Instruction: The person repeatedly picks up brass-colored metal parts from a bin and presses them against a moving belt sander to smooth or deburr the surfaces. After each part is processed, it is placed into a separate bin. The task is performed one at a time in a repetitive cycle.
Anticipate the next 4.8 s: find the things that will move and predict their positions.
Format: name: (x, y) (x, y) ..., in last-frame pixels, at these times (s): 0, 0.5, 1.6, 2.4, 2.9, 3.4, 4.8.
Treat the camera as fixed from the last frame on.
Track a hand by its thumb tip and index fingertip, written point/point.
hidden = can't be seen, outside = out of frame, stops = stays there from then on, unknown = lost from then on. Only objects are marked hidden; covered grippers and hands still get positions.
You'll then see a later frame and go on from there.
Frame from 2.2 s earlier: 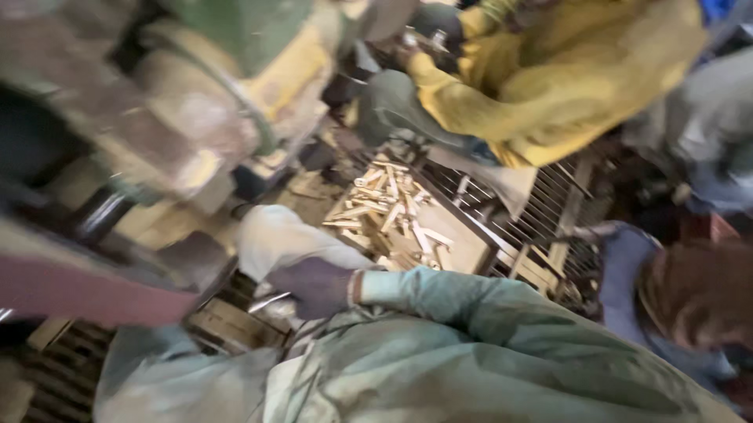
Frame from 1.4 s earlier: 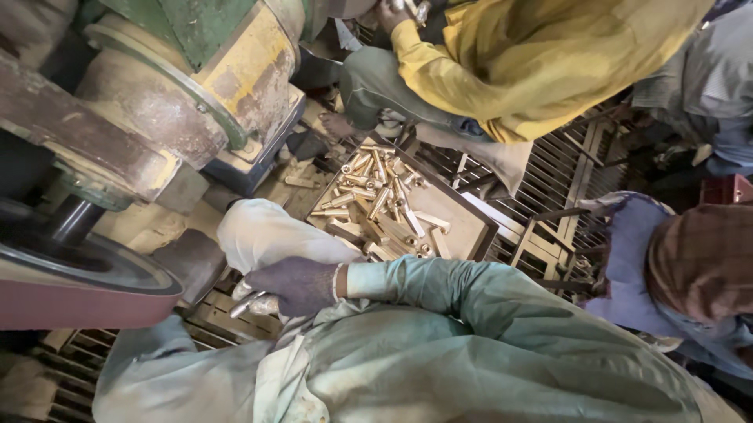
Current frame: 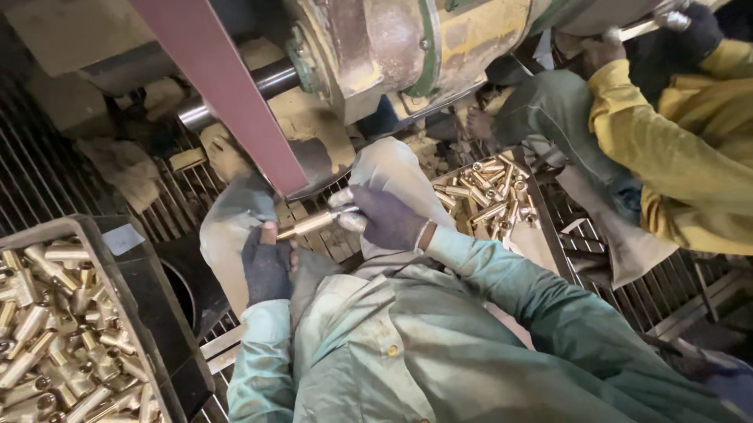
brass tee fitting: (308, 224) (300, 206) (304, 209) (293, 211) stops
short steel rod: (345, 210) (329, 191) hidden (325, 192) hidden hidden hidden
left hand: (270, 224)/(280, 229) (270, 206)/(273, 207) (274, 209)/(278, 205) (262, 215)/(260, 213) (260, 213)/(258, 208) stops
right hand: (342, 218)/(334, 203) (333, 197)/(325, 186) (328, 190)/(331, 181) (326, 197)/(322, 184) (322, 199)/(321, 177) (320, 188)/(326, 172) (316, 184)/(321, 178)

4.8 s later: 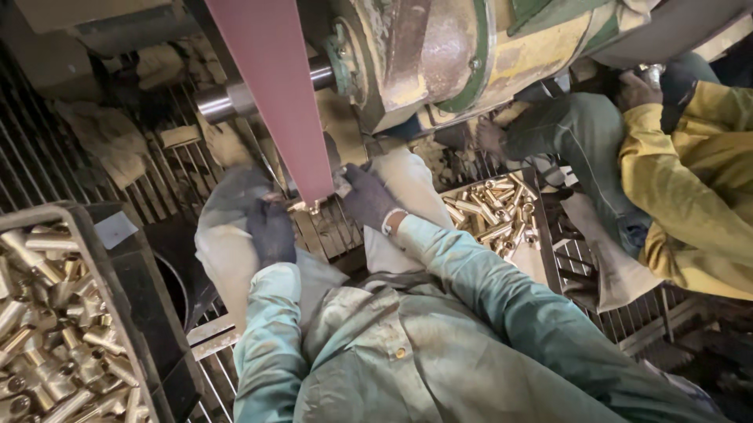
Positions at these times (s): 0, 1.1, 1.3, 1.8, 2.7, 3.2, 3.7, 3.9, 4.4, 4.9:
brass tee fitting: (306, 206) (310, 201) (312, 200) (314, 200) (316, 196) (313, 192) (342, 240) (334, 223) (317, 195) (315, 198)
short steel rod: hidden hidden hidden (346, 187) (350, 183) (359, 197) (370, 212) (375, 220) (349, 182) hidden
left hand: (276, 200)/(279, 198) (281, 196)/(283, 197) (282, 195)/(283, 196) (282, 198)/(281, 194) (281, 190)/(281, 186) (279, 188)/(280, 186) (306, 222)/(299, 213) (299, 218)/(298, 211) (284, 191)/(285, 187) (281, 191)/(284, 189)
right hand: (338, 180)/(341, 174) (339, 175)/(342, 178) (342, 183)/(343, 179) (345, 190)/(343, 180) (348, 187)/(351, 175) (340, 174)/(342, 173) (371, 248)/(364, 238) (370, 229)/(366, 211) (348, 186)/(350, 175) (339, 173)/(343, 180)

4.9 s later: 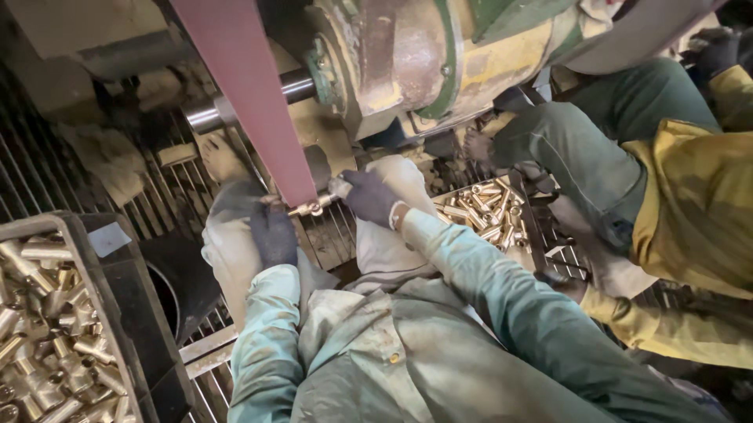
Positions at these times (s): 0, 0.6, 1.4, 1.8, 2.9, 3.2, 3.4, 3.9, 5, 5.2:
brass tee fitting: (309, 207) (365, 236) (507, 212) hidden hidden hidden hidden hidden hidden hidden
brass tee fitting: hidden hidden hidden hidden hidden hidden (83, 301) (126, 329) (323, 229) (316, 208)
short steel rod: hidden hidden hidden hidden (372, 218) (374, 218) (376, 217) (359, 234) (363, 216) (353, 195)
left hand: (276, 201)/(279, 199) (330, 208)/(329, 201) unknown
right hand: (332, 182)/(337, 189) (392, 259)/(391, 262) (504, 232)/(498, 243) (503, 236)/(494, 252) (376, 226)/(369, 210) (379, 226)/(369, 211) (383, 226)/(371, 210) (364, 241)/(345, 231) (359, 224)/(353, 210) (349, 203)/(347, 190)

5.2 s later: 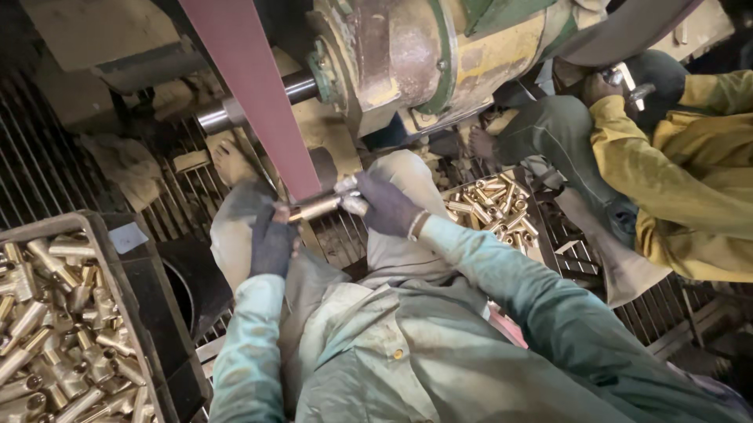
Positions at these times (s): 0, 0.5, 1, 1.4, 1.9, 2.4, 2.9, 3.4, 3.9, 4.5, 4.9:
brass tee fitting: (315, 209) (314, 206) (312, 208) (315, 208) (313, 206) (306, 209) (302, 211) stops
short steel rod: (349, 195) (342, 192) hidden hidden hidden (339, 192) (331, 196) hidden hidden (331, 196) (331, 196)
left hand: (282, 214)/(286, 212) (283, 205)/(287, 206) (280, 204)/(286, 205) (281, 206)/(285, 205) (282, 206)/(286, 202) (277, 208)/(281, 211) (269, 209)/(271, 208) stops
right hand: (346, 203)/(344, 191) (344, 196)/(341, 184) (343, 194)/(339, 180) (338, 191)/(342, 185) (334, 181)/(338, 182) (336, 200)/(330, 190) (333, 202)/(333, 188) (329, 193)/(332, 180) (328, 185)/(331, 185) (329, 198)/(327, 188) (327, 194)/(332, 183)

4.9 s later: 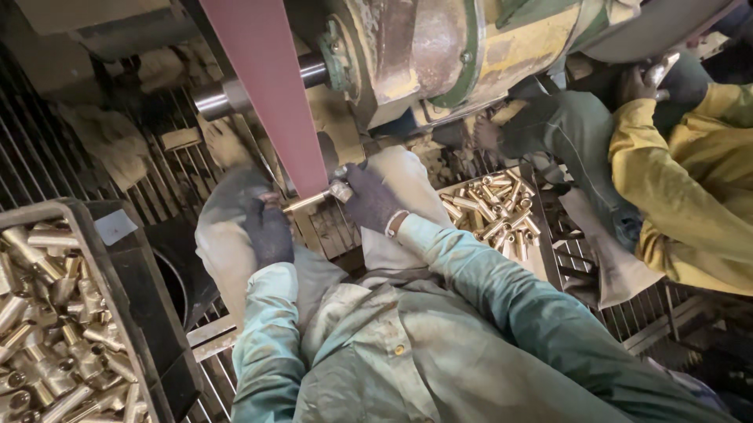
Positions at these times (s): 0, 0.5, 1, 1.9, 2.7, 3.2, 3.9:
left hand: (273, 205)/(277, 197) (272, 199)/(276, 197) (276, 197)/(280, 195) (278, 195)/(283, 195) stops

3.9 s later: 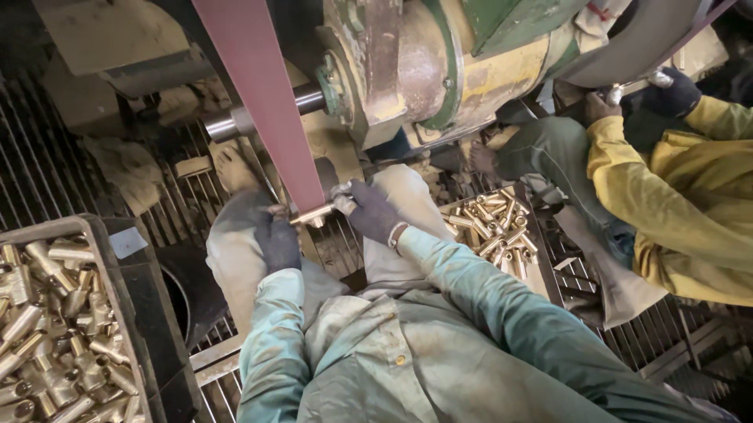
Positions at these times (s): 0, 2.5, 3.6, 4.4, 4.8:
right hand: (338, 197)/(340, 192) (474, 218)/(464, 227) (354, 230)/(352, 218) (357, 234)/(352, 218) (346, 234)/(340, 220)

